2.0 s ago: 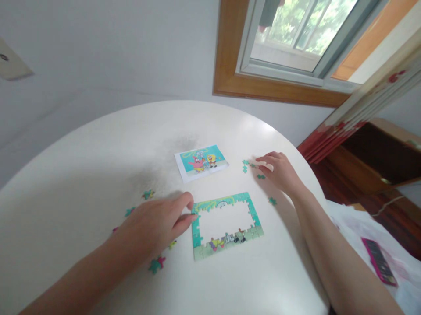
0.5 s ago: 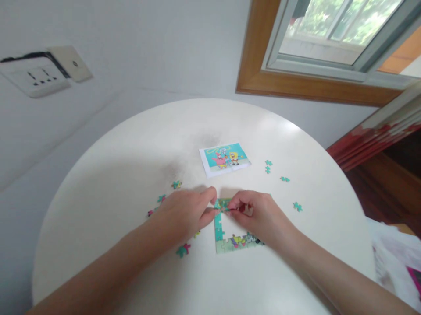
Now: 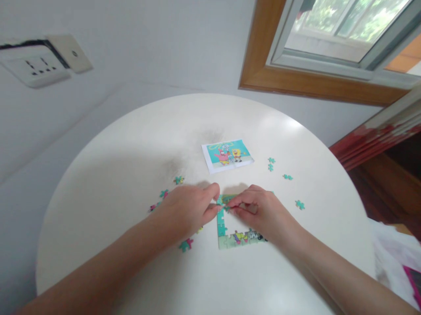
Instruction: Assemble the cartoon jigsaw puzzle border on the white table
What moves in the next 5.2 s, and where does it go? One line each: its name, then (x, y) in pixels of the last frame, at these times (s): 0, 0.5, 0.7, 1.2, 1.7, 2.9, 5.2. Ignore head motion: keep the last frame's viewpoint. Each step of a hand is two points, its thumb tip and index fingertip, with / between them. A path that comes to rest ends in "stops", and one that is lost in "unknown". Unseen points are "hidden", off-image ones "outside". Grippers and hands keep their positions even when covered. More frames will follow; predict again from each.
left hand: (215, 204)/(211, 202) (214, 205)/(210, 202) (215, 204)/(211, 201) (215, 205)/(210, 203) (214, 204)/(210, 201) (214, 205)/(213, 204) (209, 187)/(214, 181)
right hand: (234, 209)/(227, 212) (232, 210)/(223, 214) (231, 211)/(224, 215) (240, 207)/(231, 210) (240, 225)/(230, 211) (268, 183)/(256, 184) unknown

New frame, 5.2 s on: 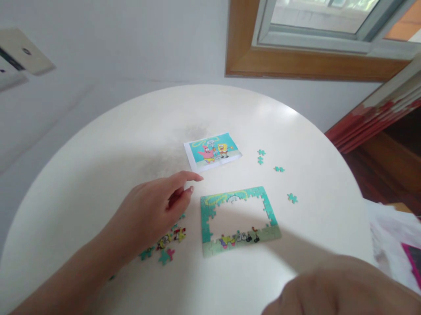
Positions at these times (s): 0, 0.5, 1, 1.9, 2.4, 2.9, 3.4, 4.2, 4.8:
teal jigsaw piece: (261, 160) (261, 160) (261, 160) (261, 160) (261, 160) (261, 159) (261, 161) (266, 164) (269, 177)
left hand: (189, 191)/(197, 183) (190, 191)/(198, 182) (196, 211)/(210, 213) (191, 197)/(201, 194) (191, 195)/(198, 191) (192, 196)/(201, 192) (193, 196)/(203, 193) (194, 198)/(203, 195) (194, 198)/(203, 196)

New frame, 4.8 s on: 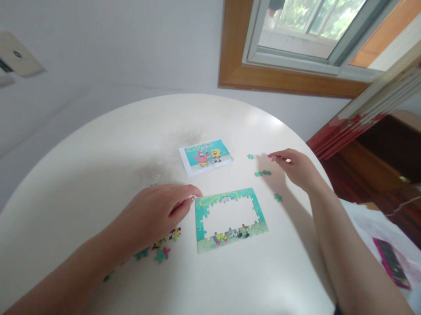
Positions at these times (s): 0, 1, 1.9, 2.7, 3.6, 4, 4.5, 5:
teal jigsaw piece: (267, 172) (266, 173) (265, 173) (235, 201) (234, 206) stops
left hand: (190, 199)/(197, 198) (191, 199)/(198, 199) (190, 200)/(198, 198) (196, 207)/(206, 206) (196, 207)/(205, 207) (196, 209)/(207, 208) (197, 212)/(210, 210) (195, 211)/(208, 204)
right hand: (277, 159)/(268, 159) (272, 173)/(267, 174) (271, 175)/(268, 174) (236, 205)/(236, 203) (246, 212)/(240, 215) (251, 219)/(238, 220) (253, 224)/(235, 216) (236, 209)/(231, 199)

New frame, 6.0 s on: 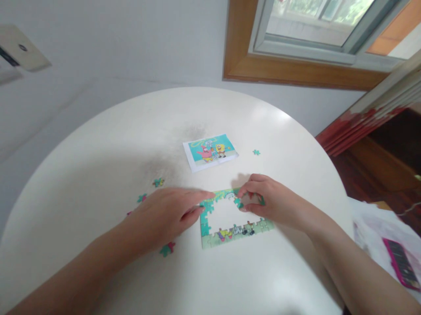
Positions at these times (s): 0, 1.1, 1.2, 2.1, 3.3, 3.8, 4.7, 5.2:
teal jigsaw piece: (239, 203) (236, 209) (236, 209) (270, 174) (264, 167) stops
teal jigsaw piece: hidden hidden hidden (284, 194) (267, 182) (267, 181) (239, 200) (246, 195)
right hand: (244, 206)/(238, 201) (247, 209)/(240, 209) (248, 208)/(240, 210) (275, 175)/(272, 176) (276, 184)/(269, 183) (270, 186)/(271, 181) (244, 204)/(246, 193) (251, 199)/(250, 192)

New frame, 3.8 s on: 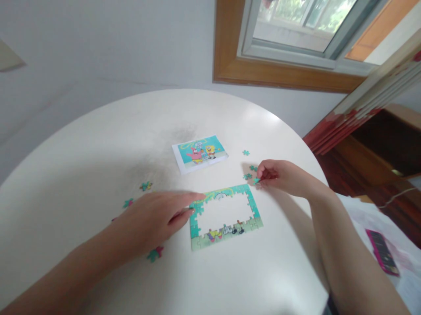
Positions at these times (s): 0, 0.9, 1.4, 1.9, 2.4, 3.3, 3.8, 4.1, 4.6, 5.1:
teal jigsaw piece: (256, 181) (228, 201) (235, 196) (242, 189) (240, 195) stops
right hand: (259, 185)/(260, 181) (234, 205)/(235, 194) (240, 199)/(239, 193) (248, 191)/(245, 191) (244, 199)/(243, 197) stops

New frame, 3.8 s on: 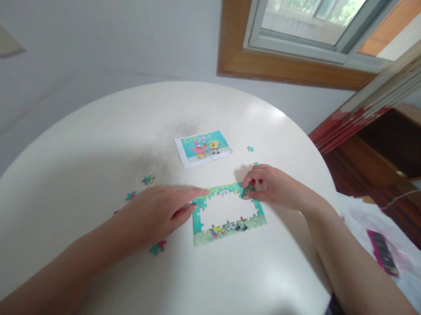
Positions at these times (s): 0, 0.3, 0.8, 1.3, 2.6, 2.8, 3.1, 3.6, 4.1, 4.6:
teal jigsaw piece: (243, 192) (244, 193) (244, 193) (243, 193) (243, 193) (240, 193) (221, 199) (217, 199) stops
right hand: (246, 196)/(245, 193) (247, 196)/(246, 193) (247, 196)/(246, 193) (246, 198)/(244, 192) (247, 195)/(244, 192) (243, 197)/(240, 194) (224, 203)/(222, 198) (219, 203)/(217, 192) (222, 204)/(219, 193) (222, 204)/(217, 196)

